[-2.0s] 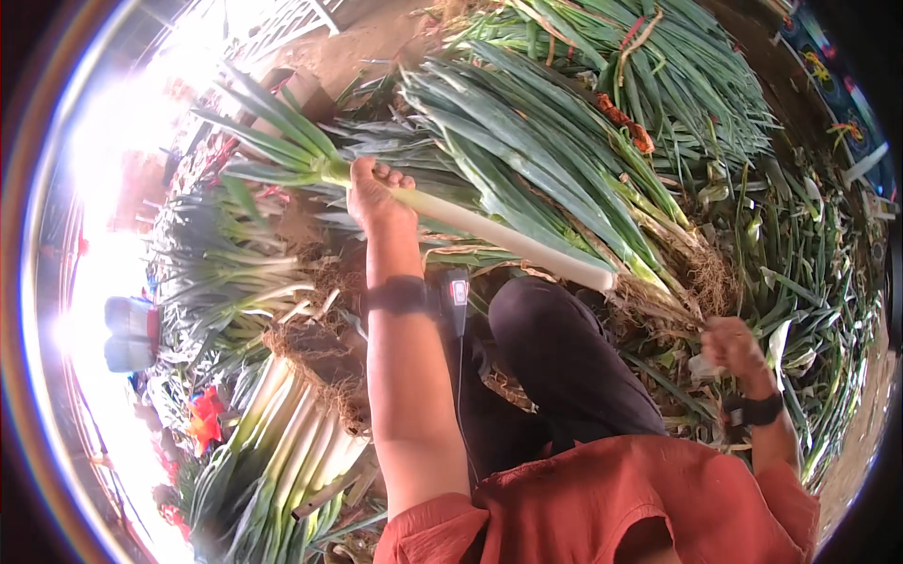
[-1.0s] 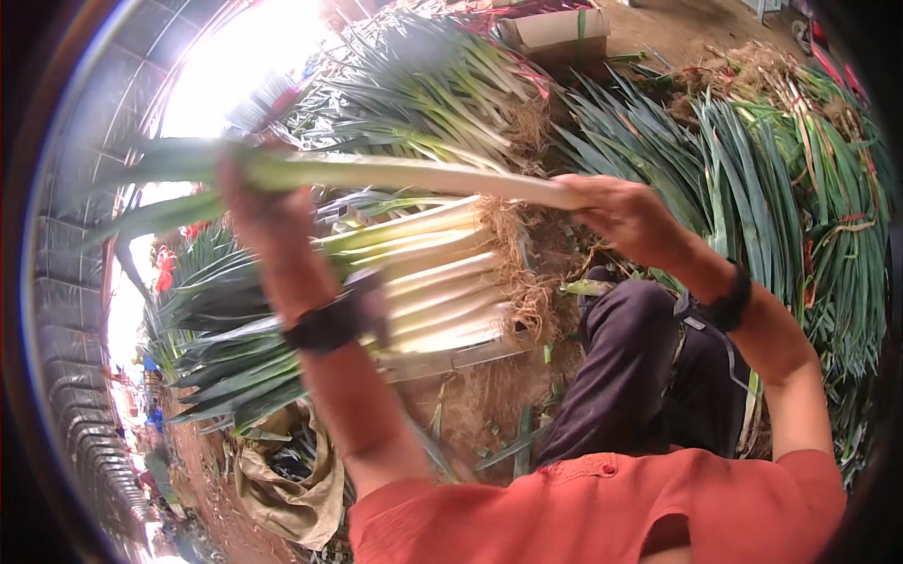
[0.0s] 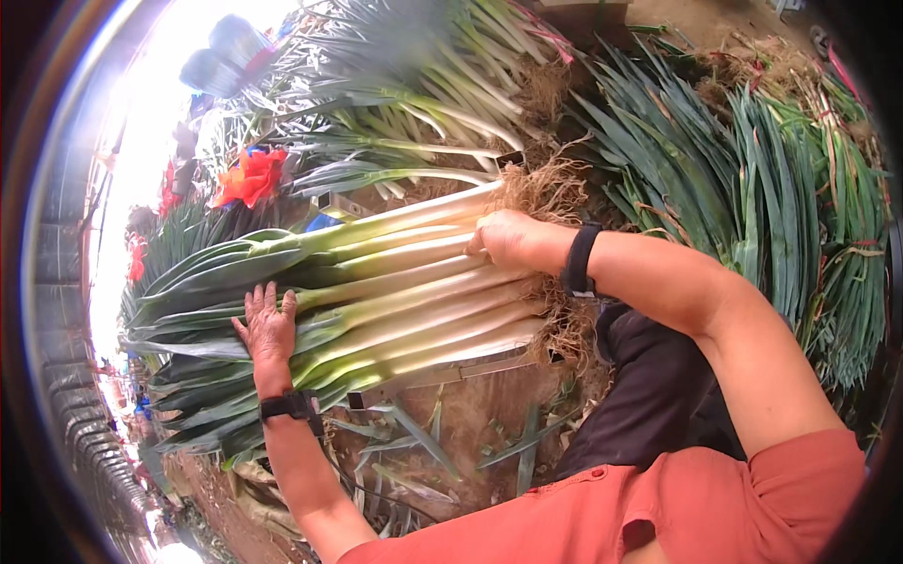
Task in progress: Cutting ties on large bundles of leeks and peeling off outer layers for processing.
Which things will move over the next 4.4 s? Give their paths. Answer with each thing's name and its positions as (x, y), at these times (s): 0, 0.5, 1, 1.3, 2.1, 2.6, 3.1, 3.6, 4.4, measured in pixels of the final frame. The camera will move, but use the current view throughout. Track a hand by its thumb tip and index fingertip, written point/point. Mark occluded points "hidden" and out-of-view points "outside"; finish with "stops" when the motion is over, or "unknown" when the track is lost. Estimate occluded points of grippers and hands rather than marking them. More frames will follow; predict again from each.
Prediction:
leek with long white stalk: (360, 234) (381, 232) hidden hidden hidden hidden hidden hidden hidden
thick leek with green leaves: hidden hidden (797, 327) (747, 315) (802, 300) (803, 269) (810, 271) (786, 235) (805, 256)
long outer leek leaf: hidden hidden hidden hidden (869, 330) (865, 309) (823, 312) (797, 444) (821, 448)
left hand: (290, 295)/(267, 283) (264, 321)/(261, 299) (441, 216)/(419, 183) (736, 260)/(707, 222) (847, 307)/(833, 296) (851, 259)/(842, 251) (882, 263)/(868, 232) (864, 199)/(846, 190) (797, 266)/(793, 280)
right hand: (488, 246)/(476, 250) (490, 219)/(487, 237) (835, 350)/(834, 363) (740, 396)/(745, 390) (797, 372)/(817, 361) (819, 357)/(814, 343) (809, 390)/(808, 380) (805, 451)/(802, 450) (796, 380)/(797, 377)

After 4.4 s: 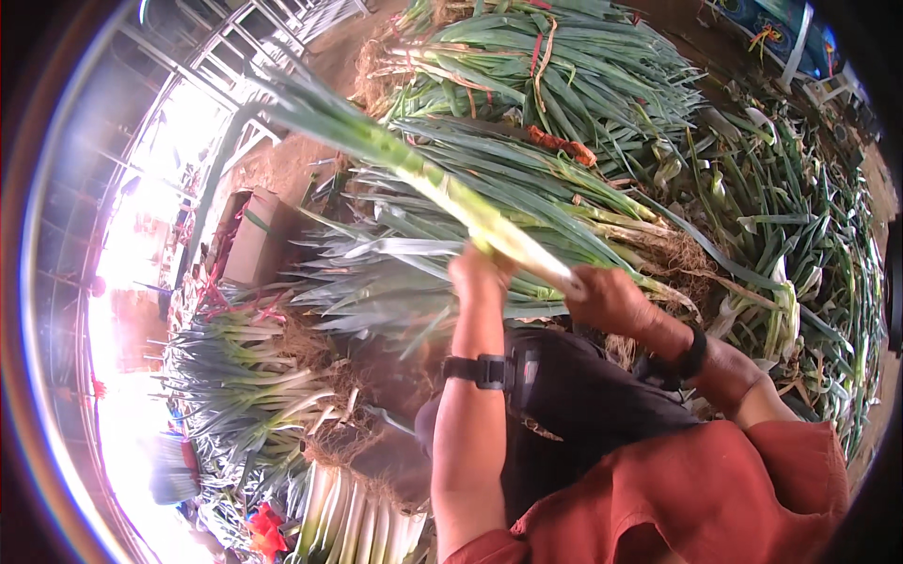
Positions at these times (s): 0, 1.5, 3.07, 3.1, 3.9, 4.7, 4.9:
thick leek with green leaves: (473, 214) (445, 236) (412, 267) (413, 266) (417, 269) (401, 283) (404, 292)
left hand: (472, 238)/(492, 240) (424, 210)/(425, 224) (373, 238)/(386, 249) (375, 236)/(388, 247) (369, 249)/(374, 262) (346, 244)/(354, 269) (350, 254)/(354, 278)
right hand: (570, 303)/(576, 291) (572, 283)/(574, 267) (552, 239)/(556, 254) (554, 234)/(556, 253) (576, 214)/(569, 230) (565, 294)/(563, 272) (566, 290)/(560, 291)

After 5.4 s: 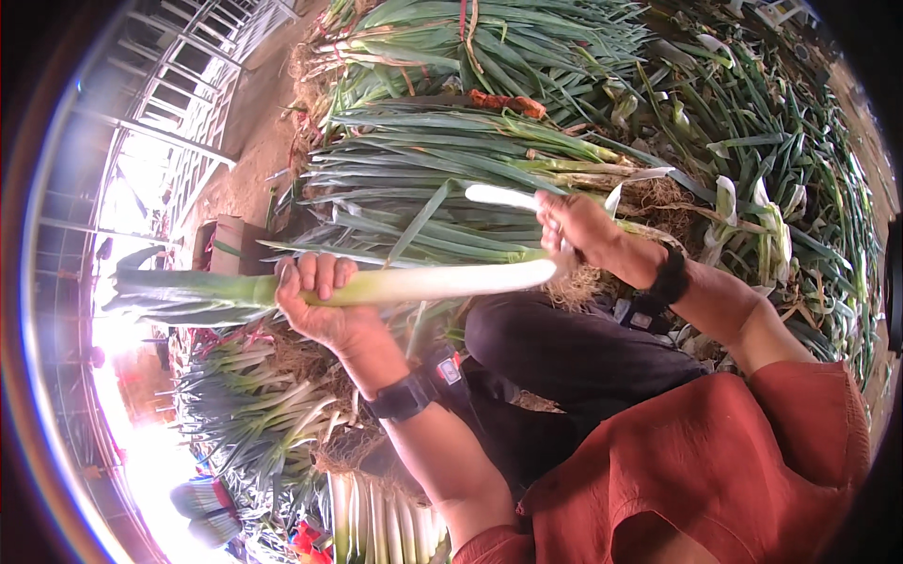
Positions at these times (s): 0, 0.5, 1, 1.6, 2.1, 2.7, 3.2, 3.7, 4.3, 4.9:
thick leek with green leaves: (360, 288) (347, 280) (372, 275) (322, 295) (245, 488) outside (341, 548) (340, 537) (342, 553) (345, 553)
left hand: (286, 266)/(294, 283) (315, 251)/(318, 257) (290, 260)/(305, 270) (268, 282)/(277, 282) (211, 513)/(210, 499) outside outside/(335, 563) outside/(328, 563) outside outside
right hand: (538, 193)/(545, 224) (543, 206)/(540, 173) (564, 242)/(557, 223) (746, 213)/(746, 200) (374, 386)/(329, 384) (340, 496)/(329, 507) (347, 478)/(339, 488) (344, 477)/(332, 484) (354, 470)/(337, 481) (353, 471)/(334, 483)

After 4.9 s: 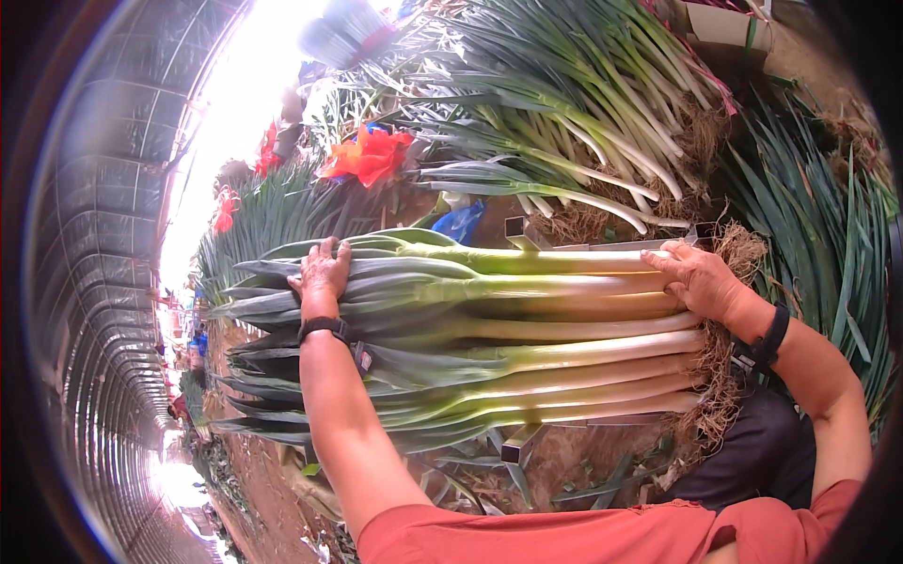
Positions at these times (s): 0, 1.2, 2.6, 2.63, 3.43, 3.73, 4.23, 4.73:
thick leek with green leaves: (473, 261) (537, 257) hidden hidden hidden hidden hidden hidden
left hand: (347, 247)/(334, 243) (509, 286)/(498, 239) unknown
right hand: (674, 288)/(648, 256) (844, 280)/(836, 260) unknown

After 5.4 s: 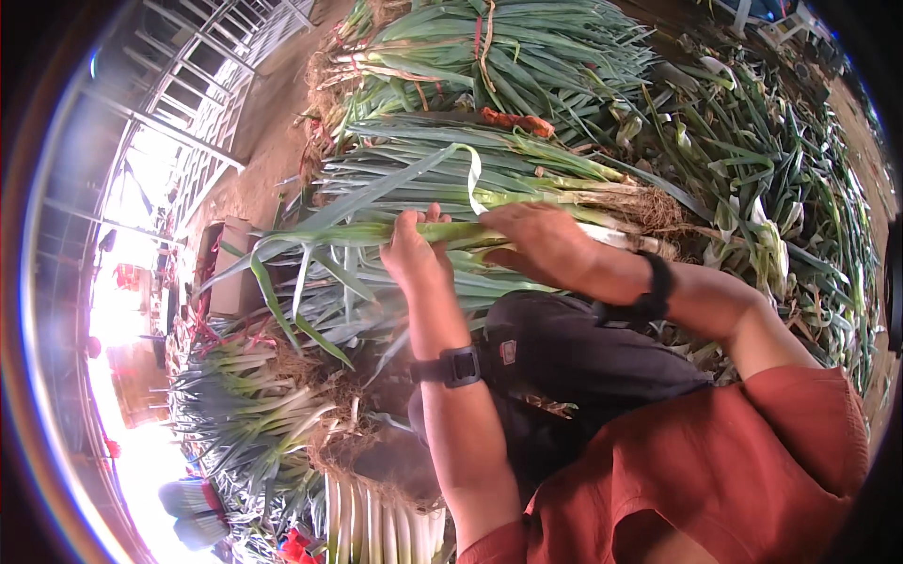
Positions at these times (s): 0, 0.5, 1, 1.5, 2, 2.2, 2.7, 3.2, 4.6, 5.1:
slender leek with bent leaves: (451, 231) (456, 209) (455, 215) (417, 216) (417, 211) (415, 211) (416, 222) (389, 276) (386, 282) (449, 255)
leek leaf with curled white end: (374, 190) hidden hidden hidden hidden hidden hidden hidden hidden (333, 288)
left hand: (411, 213)/(412, 212) (441, 200)/(430, 197) (428, 203)/(422, 210) (364, 213)/(345, 224) (365, 213)/(347, 224) (361, 217)/(342, 231) (351, 227)/(336, 231) (286, 263)/(306, 285) (289, 259)/(305, 278) (360, 223)/(367, 215)
right hand: (497, 250)/(488, 219) (487, 218)/(491, 206) (498, 247)/(493, 240) (670, 285)/(665, 277) (552, 185)/(557, 154) (550, 163)/(545, 171) (629, 191)/(632, 162) (685, 218)/(687, 231) (617, 250)/(605, 235) (577, 287)/(583, 280)

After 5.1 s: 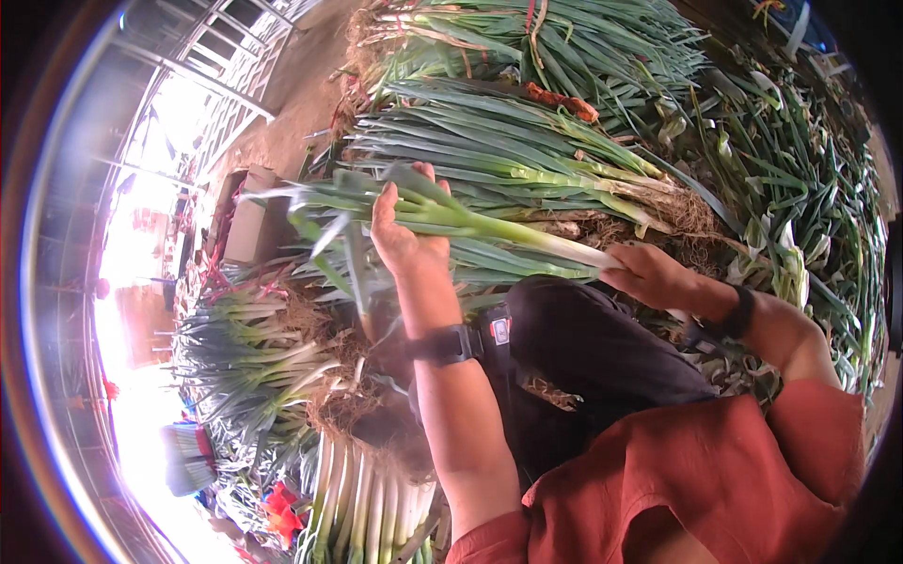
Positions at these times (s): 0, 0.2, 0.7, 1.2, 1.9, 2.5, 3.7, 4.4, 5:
slender leek with bent leaves: (480, 226) (565, 241) (708, 166) (485, 160) hidden hidden hidden hidden hidden
large leek with broad leaves: (585, 255) (585, 255) (585, 255) (585, 255) (585, 255) (541, 265) (388, 215) (415, 204) (452, 208)
leek leaf with curled white end: (353, 247) (352, 273) (379, 224) (396, 271) (396, 271) (396, 271) (396, 271) (396, 271) hidden
left hand: (391, 182)/(398, 175) (377, 210)/(381, 206) (423, 192)/(433, 189) (534, 181)/(529, 186) (299, 317)/(295, 312) (354, 231)/(366, 221) (440, 169)/(440, 171) (418, 180)/(404, 170) (359, 200)/(381, 151)
right hand: (605, 277)/(612, 271) (680, 269)/(690, 258) (718, 215)/(716, 239) (584, 278)/(587, 278) (604, 223)/(603, 234) (609, 255)/(608, 246) (545, 228)/(553, 207) (521, 185)/(527, 196) (542, 221)/(530, 196)

